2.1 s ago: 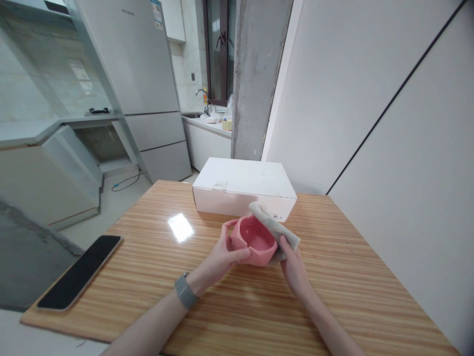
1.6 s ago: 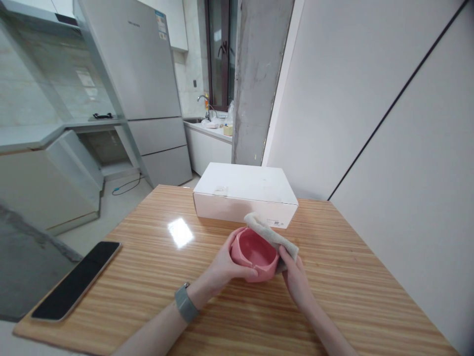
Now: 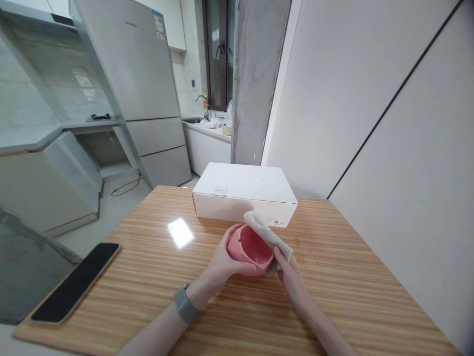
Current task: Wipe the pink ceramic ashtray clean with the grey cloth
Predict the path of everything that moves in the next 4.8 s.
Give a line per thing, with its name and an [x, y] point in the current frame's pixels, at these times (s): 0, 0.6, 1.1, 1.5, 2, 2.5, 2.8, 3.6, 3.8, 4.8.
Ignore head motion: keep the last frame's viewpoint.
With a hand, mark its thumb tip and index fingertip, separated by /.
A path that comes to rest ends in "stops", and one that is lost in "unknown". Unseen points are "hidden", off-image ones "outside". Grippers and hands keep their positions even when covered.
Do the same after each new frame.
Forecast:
pink ceramic ashtray: [251, 250] [252, 242] [258, 261] [252, 246] [253, 242] [258, 258] [252, 248] [253, 243] [255, 247] [245, 241]
left hand: [257, 270]/[242, 227] [242, 244]/[237, 221] [258, 292]/[253, 234] [261, 272]/[243, 225] [245, 245]/[240, 222] [257, 288]/[252, 232] [258, 274]/[243, 225] [244, 251]/[241, 220] [251, 267]/[243, 224] [257, 262]/[234, 221]
right hand: [275, 247]/[268, 234] [278, 244]/[272, 232] [281, 245]/[271, 239] [275, 245]/[269, 233] [276, 245]/[270, 233] [283, 244]/[273, 234] [276, 247]/[272, 229] [283, 242]/[277, 231] [277, 247]/[272, 230] [268, 251]/[266, 232]

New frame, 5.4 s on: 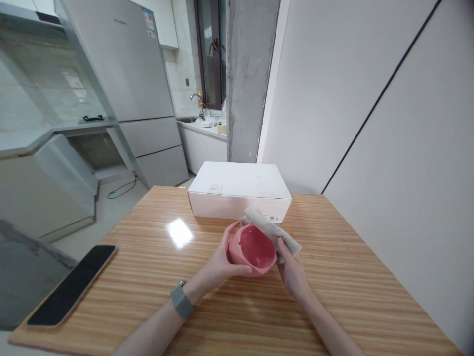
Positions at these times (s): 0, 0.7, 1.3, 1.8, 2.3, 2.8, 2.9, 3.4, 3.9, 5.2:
pink ceramic ashtray: [254, 250] [240, 236] [251, 244] [252, 250] [242, 239] [238, 241] [240, 240] [248, 243] [244, 245] [246, 247]
left hand: [254, 273]/[244, 225] [252, 257]/[228, 218] [249, 259]/[235, 227] [257, 280]/[245, 225] [253, 260]/[233, 219] [239, 241]/[231, 219] [236, 238]/[235, 222] [231, 233]/[247, 233] [235, 235]/[241, 228] [230, 232]/[243, 235]
right hand: [276, 236]/[271, 229] [265, 242]/[261, 227] [275, 236]/[269, 227] [272, 240]/[265, 230] [269, 243]/[262, 232] [278, 231]/[266, 226] [281, 229]/[271, 225] [274, 232]/[260, 227] [273, 235]/[256, 229] [272, 234]/[256, 230]

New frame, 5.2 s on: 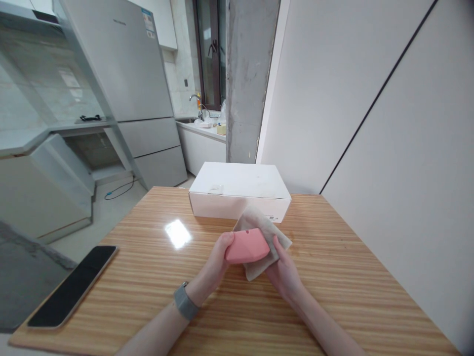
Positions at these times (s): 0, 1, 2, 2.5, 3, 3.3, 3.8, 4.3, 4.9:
pink ceramic ashtray: [247, 246] [251, 242] [248, 241] [249, 245] [246, 243] [251, 244] [247, 242] [244, 240] [250, 236]
left hand: [232, 232]/[244, 234] [239, 240]/[244, 230] [234, 237]/[232, 219] [240, 245]/[243, 226] [245, 247]/[232, 220] [248, 257]/[239, 221] [240, 248]/[244, 226] [240, 244]/[237, 224] [235, 232]/[240, 224]
right hand: [273, 233]/[257, 229] [281, 230]/[267, 225] [277, 234]/[267, 229] [280, 230]/[264, 227] [278, 231]/[263, 227] [278, 232]/[264, 227] [279, 232]/[261, 227] [278, 237]/[262, 229] [284, 235]/[272, 228]

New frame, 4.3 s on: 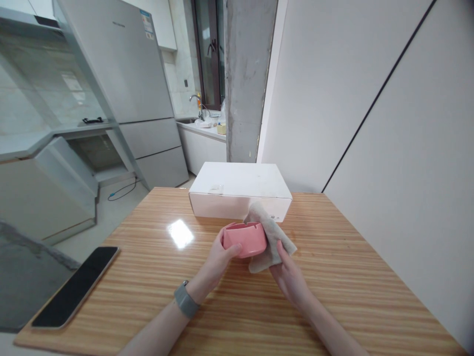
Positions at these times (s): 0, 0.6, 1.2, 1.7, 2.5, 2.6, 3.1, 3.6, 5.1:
pink ceramic ashtray: [245, 240] [251, 236] [249, 243] [244, 239] [256, 240] [253, 241] [249, 240] [243, 237] [244, 238]
grey cloth: [273, 236] [279, 235] [275, 235] [272, 236] [280, 231] [279, 232] [276, 236] [269, 237] [269, 235]
left hand: [241, 245]/[238, 224] [235, 232]/[241, 225] [244, 246]/[239, 228] [245, 245]/[232, 225] [245, 247]/[240, 222] [245, 253]/[243, 223] [244, 248]/[243, 225] [245, 243]/[237, 225] [242, 240]/[231, 227]
right hand: [279, 237]/[263, 229] [285, 235]/[273, 228] [280, 235]/[264, 227] [276, 240]/[265, 232] [286, 229]/[269, 223] [286, 230]/[269, 224] [281, 235]/[265, 227] [274, 239]/[263, 229] [272, 243]/[266, 232]

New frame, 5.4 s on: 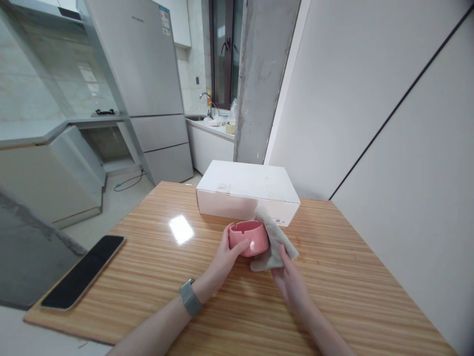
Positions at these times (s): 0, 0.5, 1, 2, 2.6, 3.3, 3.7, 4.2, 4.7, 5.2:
pink ceramic ashtray: [249, 238] [261, 241] [256, 245] [252, 242] [255, 249] [248, 244] [256, 242] [258, 247] [249, 242] [257, 244]
grey cloth: [276, 239] [288, 235] [284, 240] [276, 239] [282, 240] [271, 242] [283, 240] [284, 241] [275, 244] [284, 239]
left hand: [245, 238]/[238, 224] [252, 249]/[248, 224] [254, 253]/[248, 226] [241, 234]/[242, 226] [251, 252]/[248, 226] [246, 240]/[239, 227] [240, 235]/[247, 227] [251, 249]/[250, 228] [252, 244]/[236, 222] [246, 240]/[240, 221]
right hand: [281, 241]/[270, 233] [295, 235]/[279, 226] [290, 239]/[275, 230] [278, 248]/[272, 237] [287, 241]/[269, 232] [274, 259]/[268, 241] [289, 243]/[277, 233] [290, 239]/[272, 231] [281, 245]/[268, 235] [288, 237]/[275, 230]

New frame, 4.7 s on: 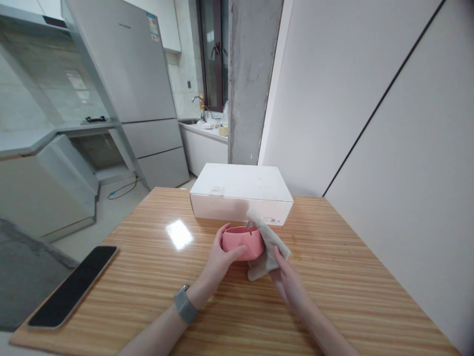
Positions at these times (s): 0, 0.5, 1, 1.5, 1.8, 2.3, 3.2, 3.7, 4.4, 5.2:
pink ceramic ashtray: [243, 243] [252, 245] [251, 252] [244, 246] [244, 244] [247, 250] [244, 259] [255, 262] [243, 258] [248, 252]
grey cloth: [269, 243] [278, 238] [274, 240] [268, 243] [274, 240] [276, 241] [269, 244] [269, 236] [271, 247] [275, 245]
left hand: [246, 245]/[231, 224] [240, 242]/[234, 222] [249, 256]/[244, 232] [240, 240]/[232, 226] [237, 240]/[240, 231] [236, 238]/[250, 239] [237, 239]/[248, 243] [253, 265]/[252, 238] [232, 232]/[250, 238] [239, 252]/[254, 245]
right hand: [274, 244]/[261, 235] [281, 235]/[269, 229] [279, 239]/[263, 232] [271, 250]/[265, 239] [285, 243]/[273, 235] [277, 240]/[267, 234] [272, 245]/[262, 235] [271, 241]/[260, 234] [273, 247]/[263, 239] [278, 244]/[263, 236]

